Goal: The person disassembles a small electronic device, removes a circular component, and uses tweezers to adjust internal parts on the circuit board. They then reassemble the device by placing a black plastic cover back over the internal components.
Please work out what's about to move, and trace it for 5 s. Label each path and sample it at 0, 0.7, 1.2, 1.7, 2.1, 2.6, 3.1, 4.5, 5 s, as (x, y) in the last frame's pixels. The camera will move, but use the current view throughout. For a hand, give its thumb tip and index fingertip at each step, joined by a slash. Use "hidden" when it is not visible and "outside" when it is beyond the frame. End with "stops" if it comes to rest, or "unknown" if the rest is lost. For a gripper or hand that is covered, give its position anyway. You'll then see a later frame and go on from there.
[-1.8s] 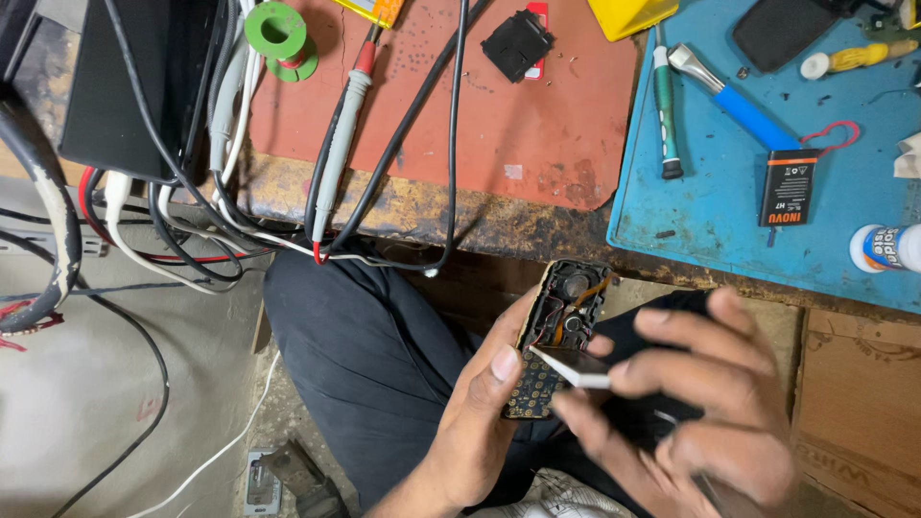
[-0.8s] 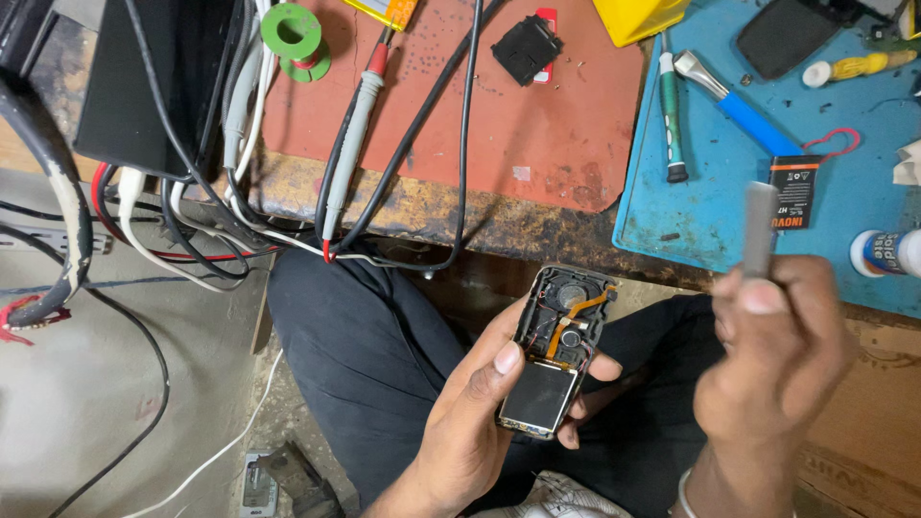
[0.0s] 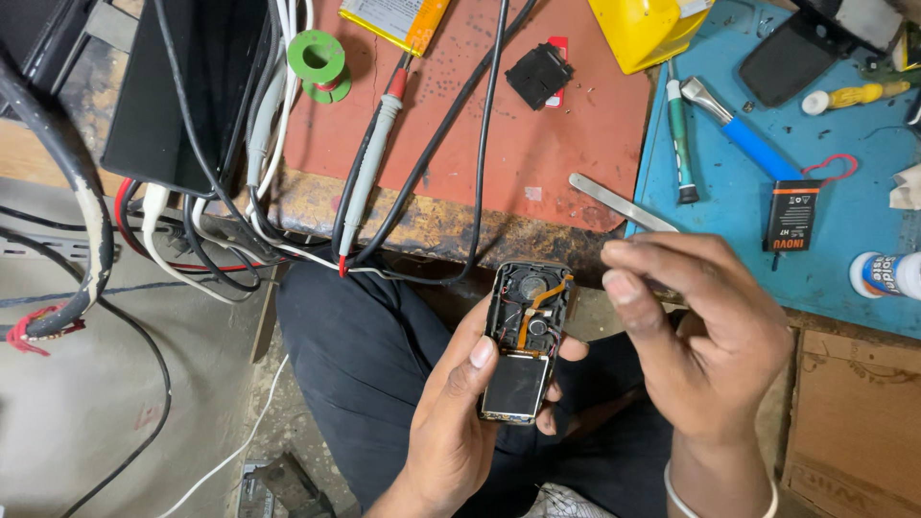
opened keypad phone: (524, 344) (543, 362) (549, 377) (553, 382) (553, 381) (554, 379) (565, 381) (496, 368) (493, 360)
small black plastic inner cover: (538, 75) (538, 75) (538, 75) (538, 75) (538, 75) (538, 75) (538, 75) (536, 63) (618, 234)
left hand: (476, 338)/(527, 288) (524, 365)/(550, 312) (551, 372)/(572, 340) (520, 369)/(566, 316) (521, 372)/(563, 315) (543, 367)/(558, 309) (554, 380)/(563, 314) (467, 346)/(488, 280) (452, 329)/(492, 272)
right hand: (611, 273)/(629, 244) (582, 325)/(588, 297) (592, 363)/(611, 321) (622, 336)/(623, 310) (618, 336)/(628, 311) (590, 374)/(618, 276) (593, 369)/(579, 347) (553, 76)/(575, 45) (641, 213)/(642, 172)

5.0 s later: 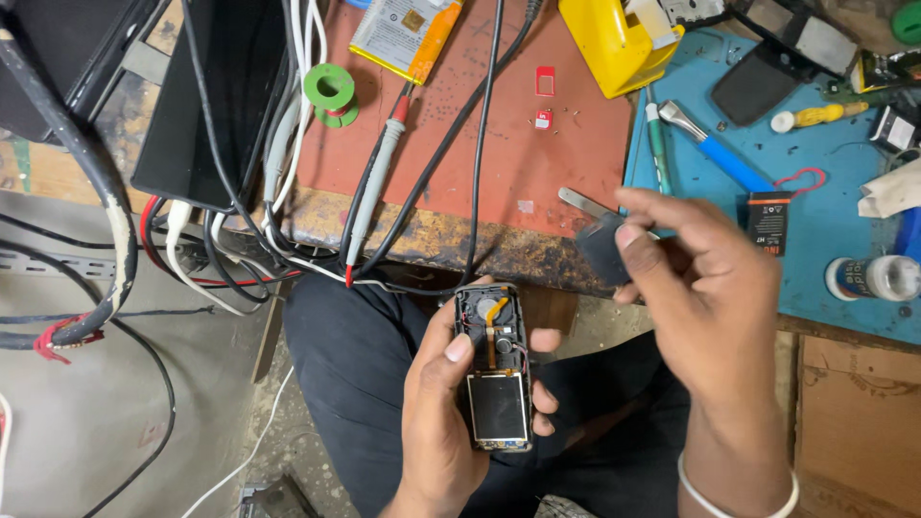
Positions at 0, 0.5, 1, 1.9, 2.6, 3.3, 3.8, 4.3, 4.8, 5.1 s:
opened keypad phone: (494, 367) (499, 369) (501, 370) (540, 378) (566, 399) (557, 411) (541, 390) (524, 373) (519, 367) (516, 367)
small black plastic inner cover: (607, 250) (577, 244) (577, 244) (577, 244) (577, 244) (577, 244) (577, 244) (577, 244) (577, 244) (592, 263)
black phone front housing with keypad: (803, 30) (803, 30) (790, 24) (687, 206) stops
left hand: (454, 336)/(491, 287) (458, 339)/(497, 294) (464, 341)/(495, 290) (523, 353)/(531, 295) (562, 384)/(561, 316) (553, 367)/(569, 324) (477, 330)/(543, 285) (467, 316)/(526, 271) (459, 313)/(517, 268) (461, 317)/(515, 271)
right hand: (623, 228)/(622, 192) (681, 157)/(710, 135) (801, 76)/(829, 21) (688, 256)/(722, 213) (615, 355)/(605, 318) (660, 328)/(653, 289) (672, 237)/(722, 186) (655, 303)/(676, 272) (594, 272)/(623, 226) (615, 270)/(632, 243)

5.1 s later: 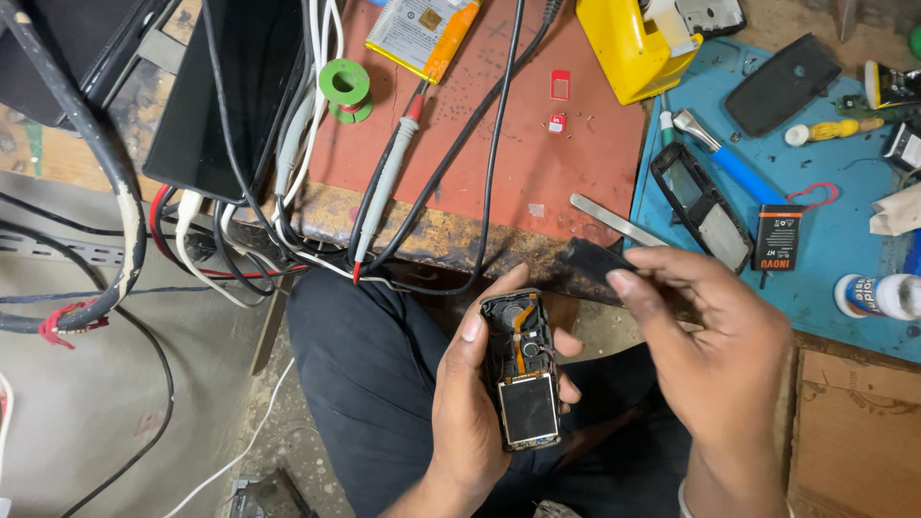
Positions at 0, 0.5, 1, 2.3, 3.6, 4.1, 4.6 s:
opened keypad phone: (521, 370) (539, 381) (542, 387) (539, 388) (544, 397) (561, 408) (565, 402)
small black plastic inner cover: (600, 268) (546, 348) (548, 346) (538, 366) (544, 364) (564, 385) (570, 382)
left hand: (468, 317)/(522, 273) (497, 347)/(540, 284) (509, 364)/(544, 288) (503, 357)/(539, 297) (502, 367)/(548, 300) (534, 386)/(559, 326) (551, 382)/(548, 363)
right hand: (624, 276)/(642, 249) (589, 350)/(603, 314) (578, 350)/(591, 311) (565, 400)/(576, 376) (551, 400)/(582, 337) (589, 391)/(580, 350) (581, 386)/(579, 348)

